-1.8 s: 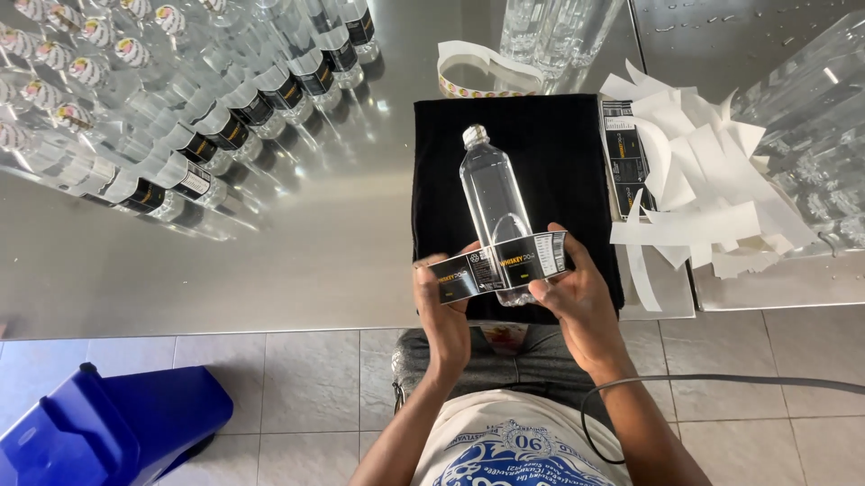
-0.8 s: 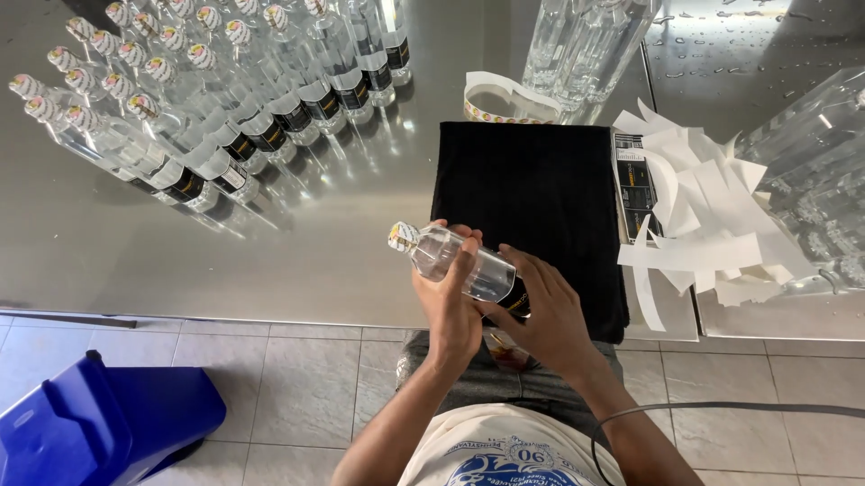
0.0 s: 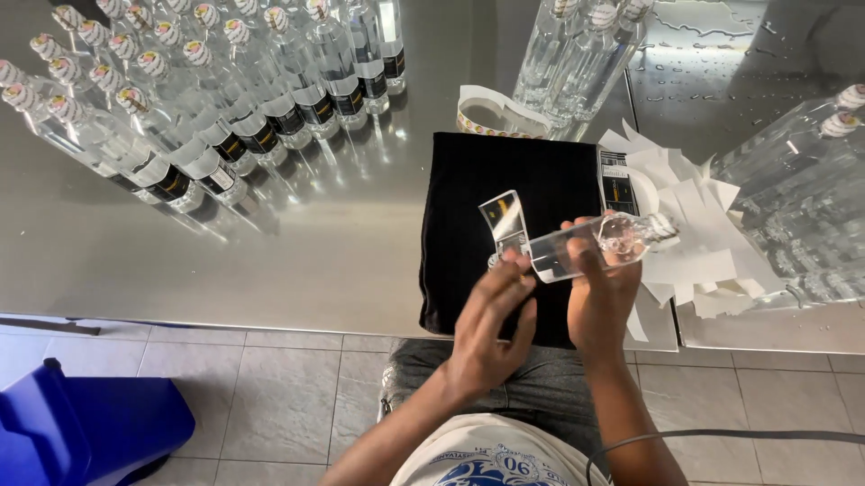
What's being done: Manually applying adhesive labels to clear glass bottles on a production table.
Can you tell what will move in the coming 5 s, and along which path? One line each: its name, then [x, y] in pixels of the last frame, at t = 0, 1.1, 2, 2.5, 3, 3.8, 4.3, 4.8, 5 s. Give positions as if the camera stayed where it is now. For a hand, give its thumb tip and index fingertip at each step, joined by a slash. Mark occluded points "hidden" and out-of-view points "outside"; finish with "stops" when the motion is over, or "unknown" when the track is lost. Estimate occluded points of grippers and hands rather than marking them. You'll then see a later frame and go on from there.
clear bottle with white cap: [581, 247] [522, 374] [514, 366] [348, 225] [225, 143] hidden hidden [230, 124] [230, 124]
black printed label: [510, 240] [523, 312] hidden hidden [243, 168] hidden hidden [256, 159] [256, 159]
clear bottle with white cap: hidden hidden hidden hidden hidden [798, 166] [785, 164] [734, 145] [579, 199]
left hand: [544, 297]/[535, 267] [562, 333]/[525, 300] [519, 369]/[515, 307] [385, 242]/[344, 219] [278, 163]/[203, 151] [344, 190]/[287, 162] [519, 288]/[519, 271] [485, 302]/[483, 282] [481, 305]/[479, 285]
right hand: [570, 242]/[604, 214] [489, 437]/[503, 421] [491, 407]/[498, 369] [439, 311]/[444, 229] [518, 308]/[524, 246] [678, 242]/[703, 215] [762, 146]/[841, 133] [721, 152]/[805, 113] [571, 207]/[609, 169]

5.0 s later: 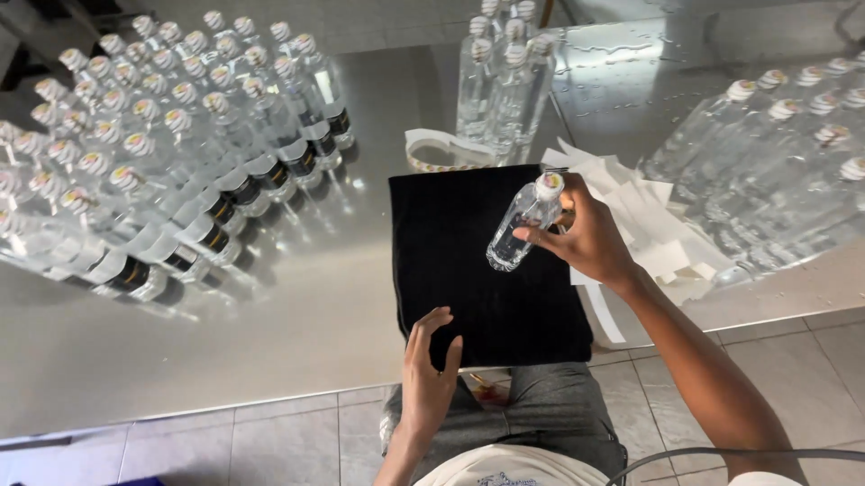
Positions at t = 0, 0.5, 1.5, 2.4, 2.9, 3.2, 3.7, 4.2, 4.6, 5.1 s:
clear bottle with white cap: [524, 223] [508, 229] [486, 278] stops
black printed label: hidden hidden [566, 205] [533, 268] [512, 303] [513, 325] [524, 335] [515, 339] [471, 321] [526, 329]
white label backing paper: hidden hidden hidden hidden hidden hidden hidden hidden [514, 343] [522, 377]
left hand: [457, 339]/[452, 320] [461, 354]/[447, 324] [432, 370]/[449, 339] [451, 293]/[462, 282] [476, 303]/[479, 297] [490, 316]/[494, 311] [494, 323]/[500, 312] [510, 323]/[511, 308] [443, 294]/[428, 270] [512, 316]/[488, 282]
right hand: [520, 231]/[547, 190] [498, 224]/[528, 200] [564, 247]/[565, 225] [586, 279]/[577, 269] [516, 317]/[519, 290] [494, 331]/[493, 301] [525, 306]/[523, 303] [518, 314]/[519, 308] [554, 363]/[543, 366] [564, 315]/[557, 320]

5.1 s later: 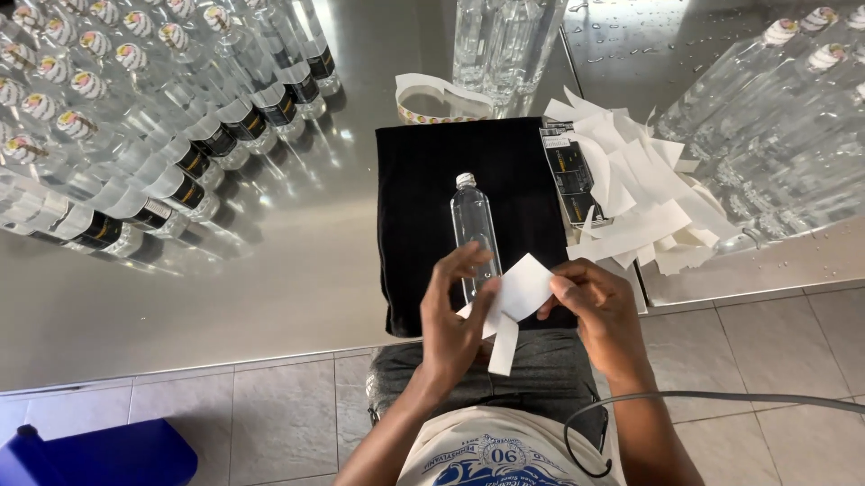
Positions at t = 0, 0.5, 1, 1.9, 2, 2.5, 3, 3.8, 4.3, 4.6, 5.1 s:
black printed label: [511, 297] [589, 301] [672, 254] [750, 252] [716, 236] [535, 216] [521, 252] [469, 273] stops
white label backing paper: [504, 346] [541, 268] [571, 205] [681, 150] stops
left hand: [497, 283]/[473, 246] [602, 357]/[591, 286] [543, 178]/[555, 182] [687, 249]/[702, 212] [678, 293]/[680, 220] [517, 217]/[510, 197] [502, 256]/[486, 191] [451, 290]/[448, 311] [450, 287]/[448, 303] [448, 286]/[447, 300] [450, 273]/[449, 285]
right hand: [553, 283]/[545, 288] [592, 314]/[584, 314] [722, 291]/[720, 279] [812, 273]/[808, 257] [747, 247]/[740, 234] [628, 244]/[610, 237] [545, 250]/[543, 249] [508, 262]/[510, 261] [505, 260]/[506, 265] stops

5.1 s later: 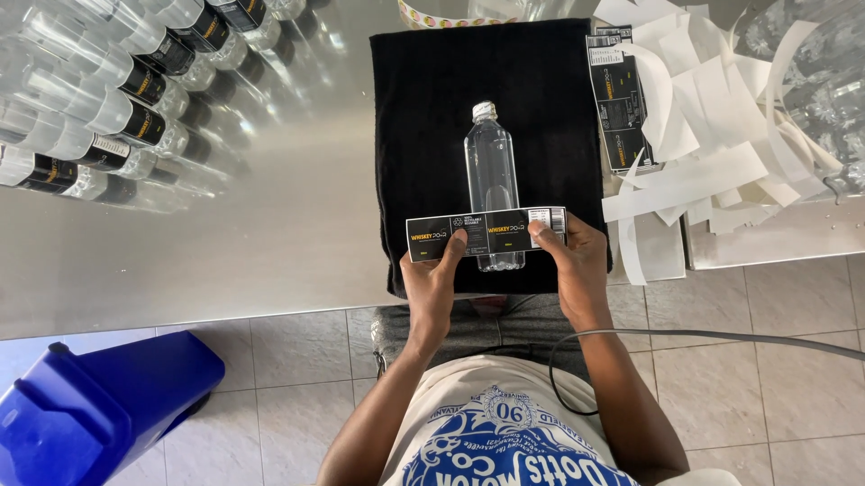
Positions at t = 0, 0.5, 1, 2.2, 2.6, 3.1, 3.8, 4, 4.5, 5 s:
clear bottle with white cap: [493, 188] [493, 188] [495, 187] [438, 252] [466, 263] [591, 212] [638, 336] [662, 372] [513, 419] [474, 424]
black printed label: [487, 234] [492, 234] [491, 238] [501, 346] [488, 386] [484, 245] [538, 283] [559, 286] [509, 364] [465, 364]
left hand: [464, 234]/[462, 246] [473, 230]/[470, 223] [482, 229]/[475, 231] [452, 246]/[405, 200] [513, 257]/[465, 184] [541, 293]/[539, 267] [591, 352]/[538, 270] [564, 395]/[559, 280] [448, 376]/[531, 333] [430, 353]/[500, 303]
right hand: [527, 221]/[526, 221] [524, 222]/[524, 231] [508, 252]/[565, 197] [471, 291]/[503, 221] [532, 282]/[547, 212] [606, 189]/[655, 135] [626, 381]/[699, 317] [636, 404]/[713, 364] [472, 451]/[480, 473] [456, 438]/[452, 411]

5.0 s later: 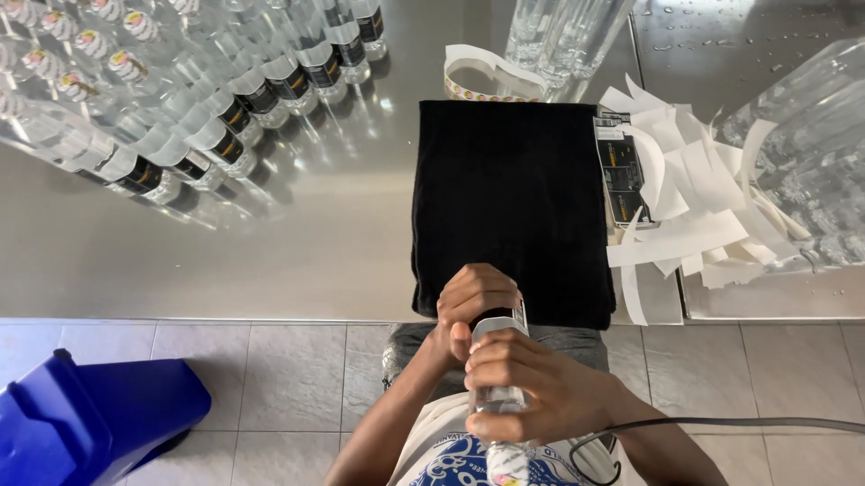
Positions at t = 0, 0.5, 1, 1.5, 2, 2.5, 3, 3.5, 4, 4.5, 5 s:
clear bottle with white cap: [501, 378] [432, 302] [273, 157] [226, 117] hidden hidden hidden [187, 111] stops
black printed label: [499, 319] [436, 324] [305, 185] [254, 144] hidden hidden hidden [224, 146] stops
clear bottle with white cap: hidden hidden hidden hidden outside [820, 235] outside [529, 234] stops
black printed label: hidden hidden hidden hidden hidden hidden hidden hidden [619, 151] [624, 179] [566, 214]
left hand: [461, 330]/[519, 305] [478, 313]/[424, 244] [314, 163]/[254, 138] [272, 133]/[219, 146] [321, 166]/[309, 183] [420, 252]/[412, 253] [442, 298]/[439, 291] [474, 307]/[475, 295] [482, 288]/[499, 272] [503, 291]/[515, 289] [516, 207]/[505, 185]
right hand: [473, 425]/[473, 392] [437, 292]/[452, 227] [458, 257]/[468, 189] [603, 258]/[605, 220] outside [811, 205]/outside outside [499, 156]/[502, 190] [598, 190]/[601, 170] [644, 196]/[643, 172] [629, 241]/[632, 224]

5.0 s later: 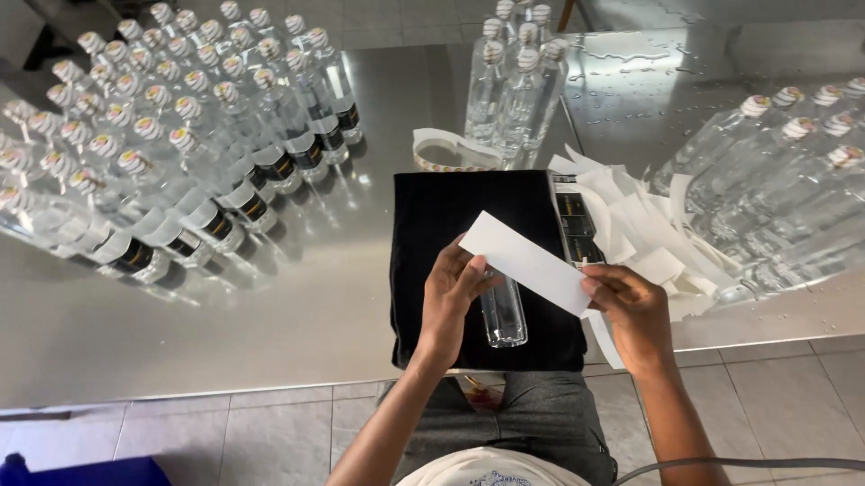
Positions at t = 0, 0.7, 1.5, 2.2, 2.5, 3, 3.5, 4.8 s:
black printed label: [528, 263] [522, 306] [534, 326] [511, 325] [530, 338] [555, 298] [589, 336] [777, 284]
white label backing paper: hidden hidden hidden [545, 330] [553, 369] hidden hidden [658, 265]
left hand: [482, 258]/[473, 242] [504, 304]/[509, 294] [527, 313]/[528, 296] [489, 298]/[486, 278] [535, 324]/[516, 273] [576, 389]/[567, 324] [570, 349]/[583, 338] [683, 220]/[679, 196]
right hand: [587, 283]/[588, 268] [510, 317]/[513, 287] [544, 308]/[544, 295] [562, 349]/[559, 345] [561, 326]/[551, 304] [591, 332]/[586, 330] [582, 356]/[581, 345] [843, 315]/[838, 294]

